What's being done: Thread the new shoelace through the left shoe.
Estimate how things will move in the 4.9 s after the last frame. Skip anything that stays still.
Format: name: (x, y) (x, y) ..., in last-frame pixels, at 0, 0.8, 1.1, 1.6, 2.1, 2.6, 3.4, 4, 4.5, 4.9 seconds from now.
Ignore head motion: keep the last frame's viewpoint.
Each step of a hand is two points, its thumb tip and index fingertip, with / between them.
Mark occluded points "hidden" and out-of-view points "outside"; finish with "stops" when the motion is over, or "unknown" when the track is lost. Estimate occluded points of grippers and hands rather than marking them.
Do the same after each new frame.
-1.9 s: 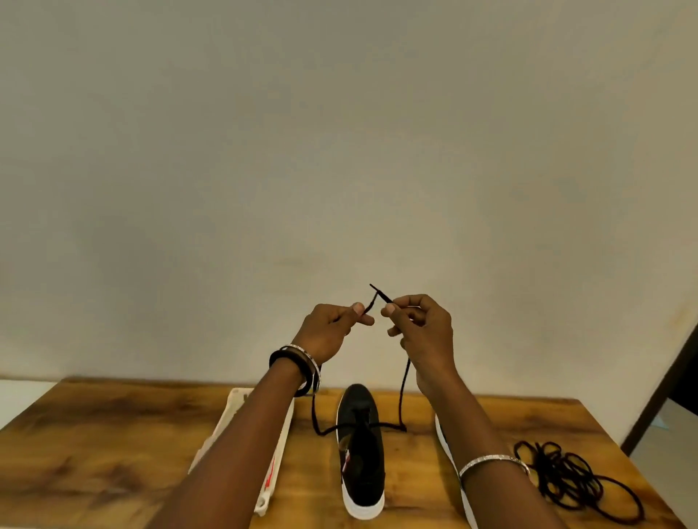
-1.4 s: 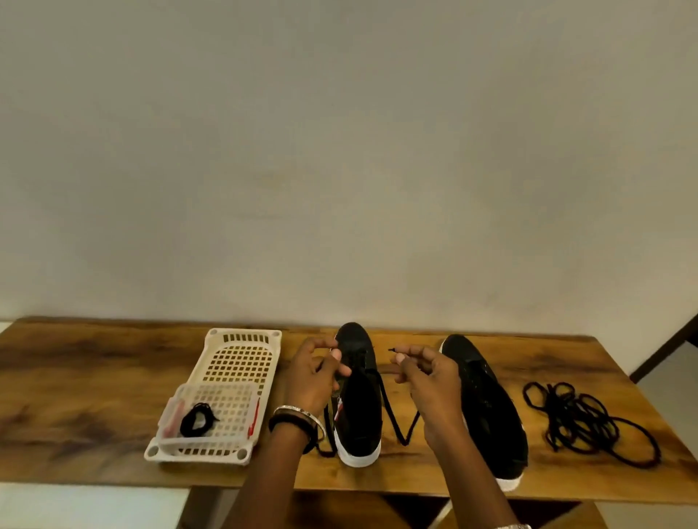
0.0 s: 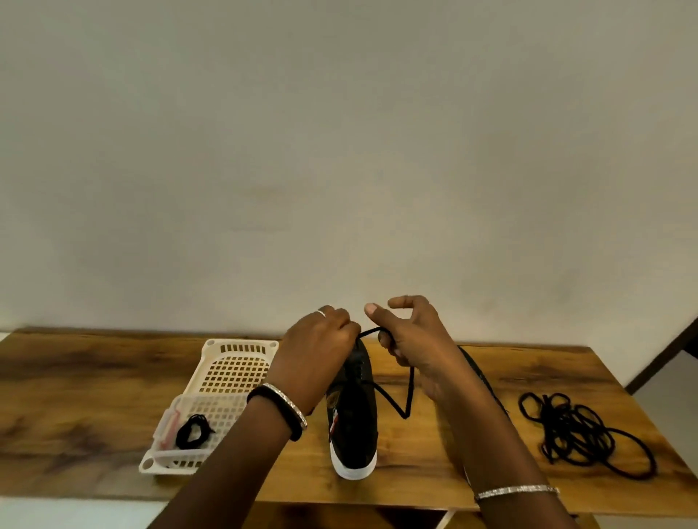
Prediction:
flat black shoelace: (410, 376) (350, 300) (346, 301) (353, 339) (352, 375) (355, 376) (359, 380) (363, 383) (359, 381) (356, 376)
left hand: (338, 359)/(353, 343) (334, 279)/(345, 293) (283, 243)/(296, 263) (283, 299)/(268, 327) (342, 379)/(340, 367) (328, 389)/(341, 377) (350, 377)/(349, 371) (339, 375)/(336, 392) (338, 360)/(349, 367) (330, 358)/(341, 373)
right hand: (370, 303)/(382, 303) (370, 306)/(357, 327) (443, 263)/(442, 279) (419, 331)/(420, 329) (359, 377)/(368, 373) (372, 380)/(373, 394) (394, 340)/(388, 355) (397, 363)/(389, 380) (372, 385)/(371, 386) (379, 372)/(378, 391)

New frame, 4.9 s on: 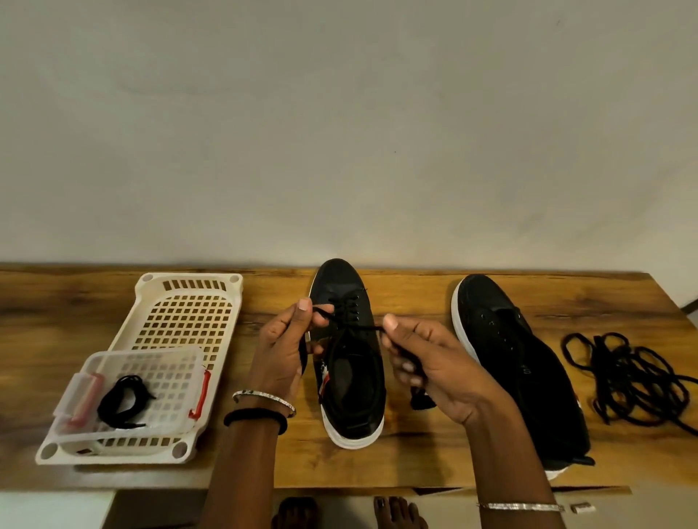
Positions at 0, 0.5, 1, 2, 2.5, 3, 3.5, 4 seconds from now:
flat black shoelace: (349, 326) (354, 331) (359, 313) (361, 312) (360, 311) (360, 316) (365, 323) (361, 327)
left hand: (308, 299)/(325, 321) (313, 288)/(326, 311) (328, 293)/(349, 300) (355, 311)/(355, 301) (361, 315)/(360, 299) (365, 320)/(357, 311) (362, 320)/(370, 305) (355, 311)/(363, 326)
right hand: (384, 319)/(383, 347) (405, 291)/(397, 311) (386, 297)/(374, 288) (367, 306)/(367, 297) (370, 318)/(363, 306) (372, 302)/(363, 308) (376, 300)/(381, 300) (359, 346)/(371, 329)

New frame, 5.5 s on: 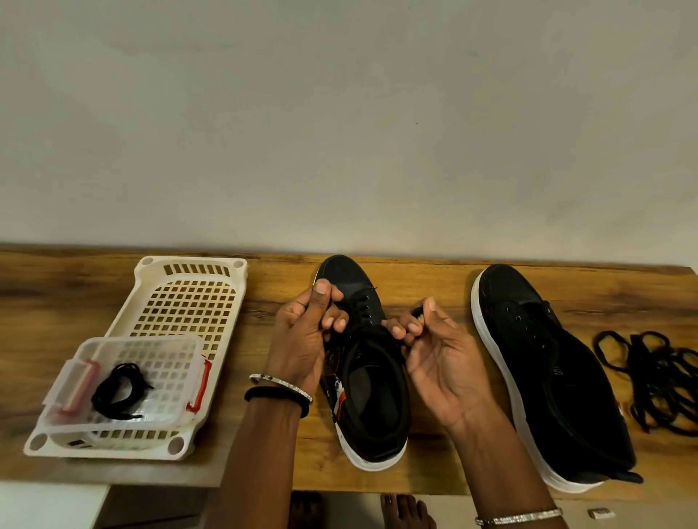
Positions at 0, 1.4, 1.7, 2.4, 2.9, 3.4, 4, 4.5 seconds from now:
left hand: (324, 280)/(341, 298) (307, 284)/(332, 290) (328, 331)/(334, 314) (321, 276)/(327, 309) (332, 300)/(327, 309) (340, 323)/(342, 324) (323, 312)/(329, 316) (318, 311)/(321, 318)
right hand: (420, 300)/(424, 317) (444, 295)/(434, 317) (417, 312)/(419, 288) (420, 309)/(420, 308) (419, 315)/(405, 306) (408, 344)/(419, 352) (403, 366)/(410, 364) (489, 297)/(489, 304)

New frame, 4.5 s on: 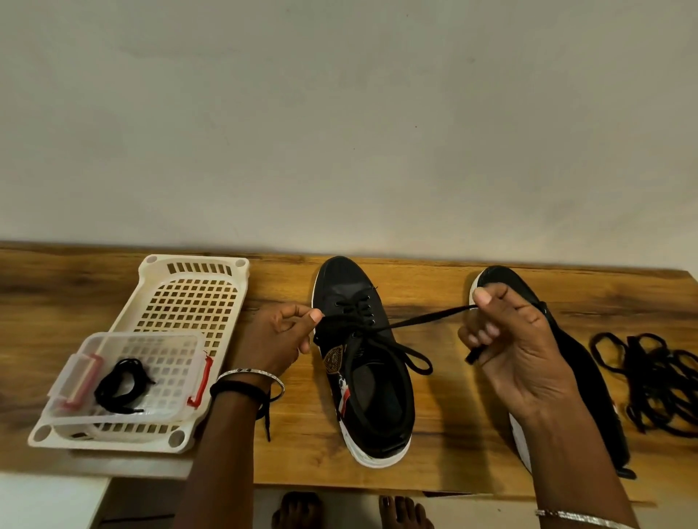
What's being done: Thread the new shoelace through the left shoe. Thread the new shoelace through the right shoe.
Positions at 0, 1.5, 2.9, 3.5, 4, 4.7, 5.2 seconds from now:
black sneaker with white sole (left-foot): (364, 362) (315, 353) stops
black sneaker with white sole (right-foot): (567, 373) (567, 373) (446, 365) (455, 381) stops
flat black shoelace: (365, 329) (325, 332) (303, 323) stops
crinkled black shoelace: (123, 386) (123, 386) (123, 386) (123, 386) (142, 378) (253, 397) (614, 523)
left hand: (315, 310)/(319, 317) (279, 367)/(282, 363) (336, 398)/(346, 400) (90, 376)/(87, 372) (125, 362)/(116, 357) (207, 387)/(213, 370) (360, 392)/(383, 389)
right hand: (481, 295)/(482, 303) (410, 385)/(396, 391) (435, 411)/(440, 389) (143, 389)/(127, 384) (153, 370)/(158, 350) (287, 396)/(267, 382) outside

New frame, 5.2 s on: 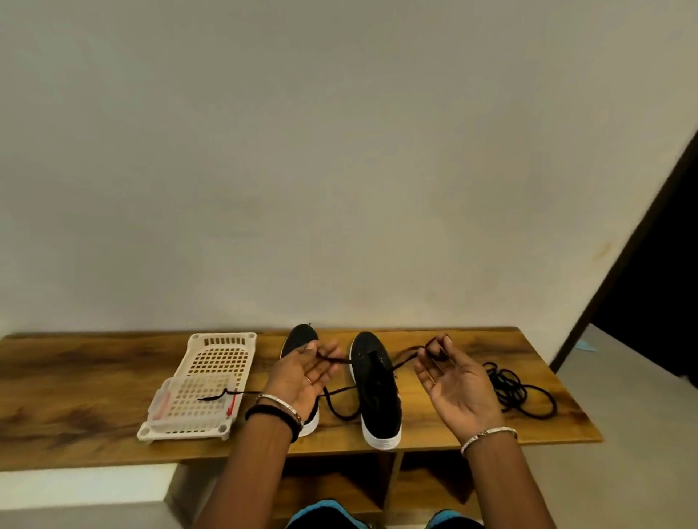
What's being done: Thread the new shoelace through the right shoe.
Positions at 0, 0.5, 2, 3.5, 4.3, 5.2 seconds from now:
black sneaker with white sole (right-foot): (375, 389) (375, 389) (374, 398) (373, 404) (372, 401) (369, 394)
crinkled black shoelace: (376, 365) (413, 418) (393, 383) (365, 370) (360, 368) (349, 357)
left hand: (317, 345)/(323, 343) (323, 343)/(325, 346) (371, 367)/(361, 355) (352, 367)/(356, 361) (349, 361)/(351, 362) (340, 341)/(336, 355)
right hand: (439, 340)/(433, 340) (469, 400)/(477, 410) (391, 364)/(388, 368) (365, 365)/(363, 365) (360, 370)/(360, 363) (370, 358)/(369, 351)

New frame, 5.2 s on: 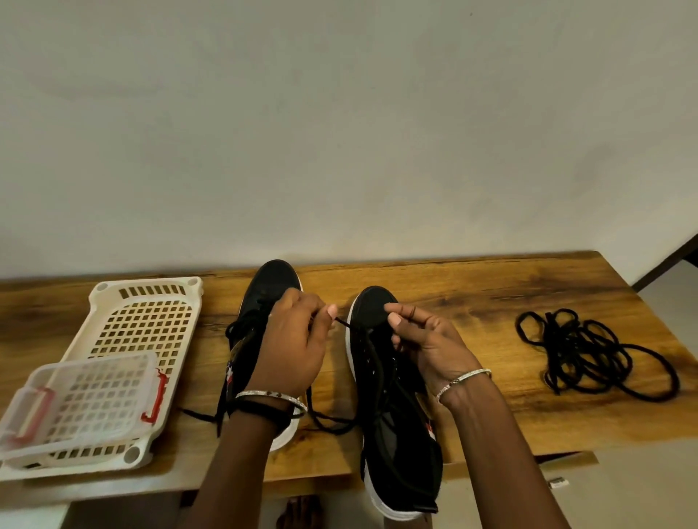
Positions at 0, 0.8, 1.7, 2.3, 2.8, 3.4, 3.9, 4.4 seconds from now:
black sneaker with white sole (right-foot): (393, 401) (393, 401) (375, 390) (375, 389) (382, 376) (375, 372) stops
crinkled black shoelace: (349, 326) (333, 310) (381, 325) (400, 339) (433, 332) (556, 309) (395, 324) (374, 316)
left hand: (332, 301)/(327, 322) (299, 278)/(317, 287) (367, 338)/(349, 303) (355, 339)/(345, 298) (352, 334)/(343, 294) (347, 331)/(337, 293) (305, 253)/(312, 235) (283, 270)/(285, 306)
right hand: (387, 321)/(383, 309) (372, 349)/(375, 347) (388, 332)/(370, 296) (412, 348)/(382, 310) (447, 352)/(408, 316) (654, 326)/(638, 344) (403, 332)/(401, 295) (414, 292)/(394, 310)

